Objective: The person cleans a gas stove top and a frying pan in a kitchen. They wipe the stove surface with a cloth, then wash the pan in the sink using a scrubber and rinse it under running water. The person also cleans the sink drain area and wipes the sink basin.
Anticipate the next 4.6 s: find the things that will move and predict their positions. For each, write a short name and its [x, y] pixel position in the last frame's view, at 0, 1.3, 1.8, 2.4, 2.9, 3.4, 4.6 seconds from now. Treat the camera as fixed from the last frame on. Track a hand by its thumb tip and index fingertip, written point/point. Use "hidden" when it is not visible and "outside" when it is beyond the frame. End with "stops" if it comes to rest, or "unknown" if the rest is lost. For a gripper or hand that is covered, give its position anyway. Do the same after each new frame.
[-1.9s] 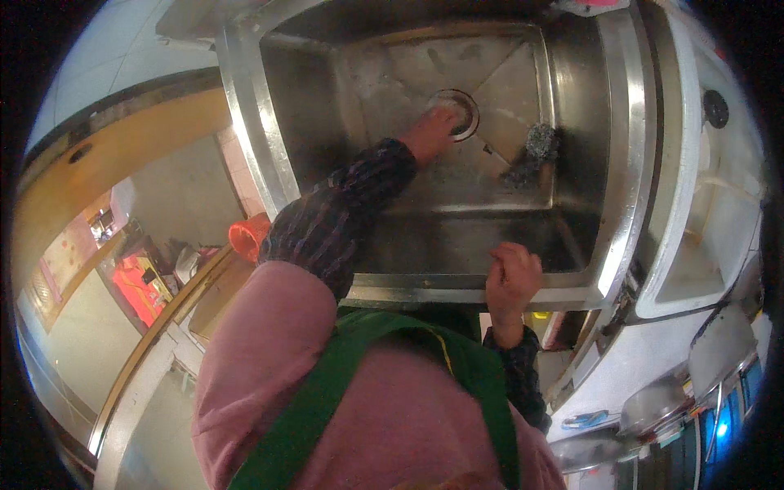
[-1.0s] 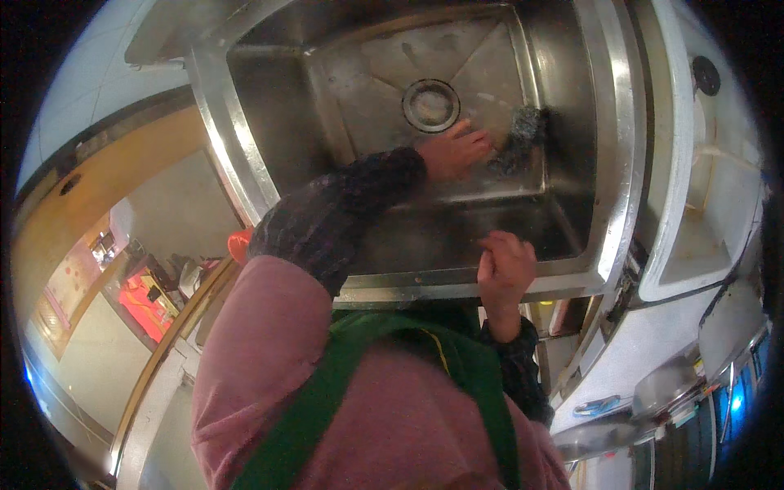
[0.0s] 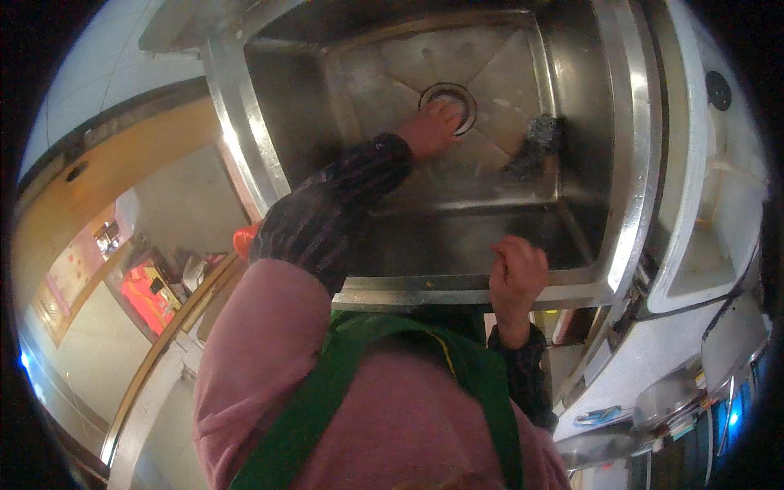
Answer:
left hand: [455, 139]/[457, 119] [456, 141]/[449, 132] [458, 117]/[459, 111] [215, 191]/[224, 207] [203, 285]/[207, 278] [220, 265]/[221, 266] [226, 162]/[210, 132]
right hand: [505, 255]/[499, 248] [500, 254]/[498, 242] [498, 248]/[499, 239] [503, 224]/[499, 215] [237, 227]/[235, 227] [236, 236]/[236, 234] [646, 300]/[647, 292]

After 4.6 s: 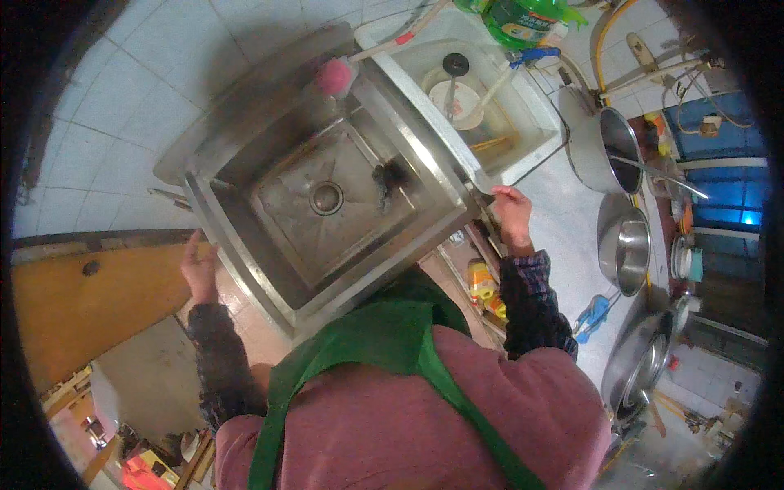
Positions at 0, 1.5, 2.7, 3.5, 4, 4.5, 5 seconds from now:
white bowl with red pattern: [456, 105] [457, 100] [388, 85] [452, 95] [457, 91] [402, 81] [387, 68]
pink and grey dishcloth: [334, 77] [334, 77] [334, 77] [335, 73] [348, 111] [341, 143] [325, 150]
wooden chopstick: hidden hidden hidden hidden hidden [345, 122] [396, 184]
left hand: [214, 252]/[201, 236] [334, 251]/[330, 249] [363, 136]/[357, 146] [346, 91]/[332, 67] [330, 107]/[342, 100] [351, 147]/[344, 140] [344, 151]/[327, 141]
right hand: [495, 192]/[489, 188] [472, 108]/[476, 111] [423, 84]/[425, 84] [470, 105]/[472, 109] [475, 110]/[475, 106] [437, 82]/[433, 81] [426, 72]/[432, 69]

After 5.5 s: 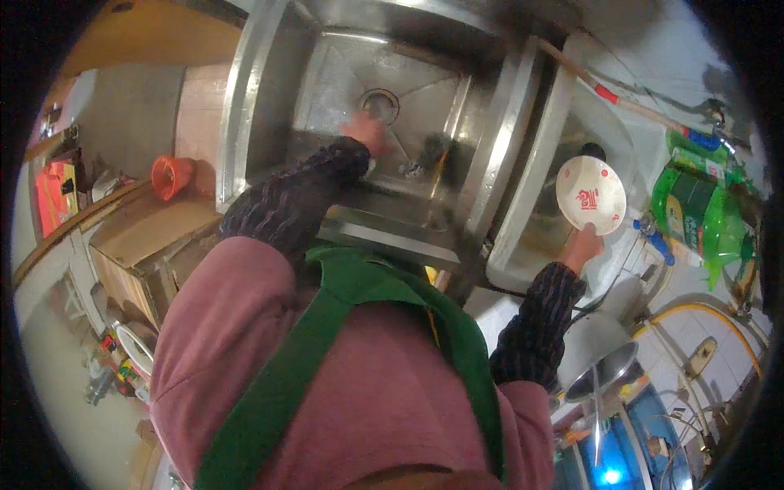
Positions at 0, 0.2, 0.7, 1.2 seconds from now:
white bowl with red pattern: [590, 195] [592, 195] [604, 217] [570, 165]
pink and grey dishcloth: [366, 129] [371, 151] stops
wooden chopstick: [439, 174] [442, 166] [596, 198] hidden
left hand: [395, 141]/[381, 126] [431, 188]/[427, 185] [568, 199]/[554, 210] [415, 114]/[412, 109]
right hand: [587, 220]/[585, 221] [591, 224]/[587, 227] [592, 247]/[594, 246] [577, 193]/[577, 198]

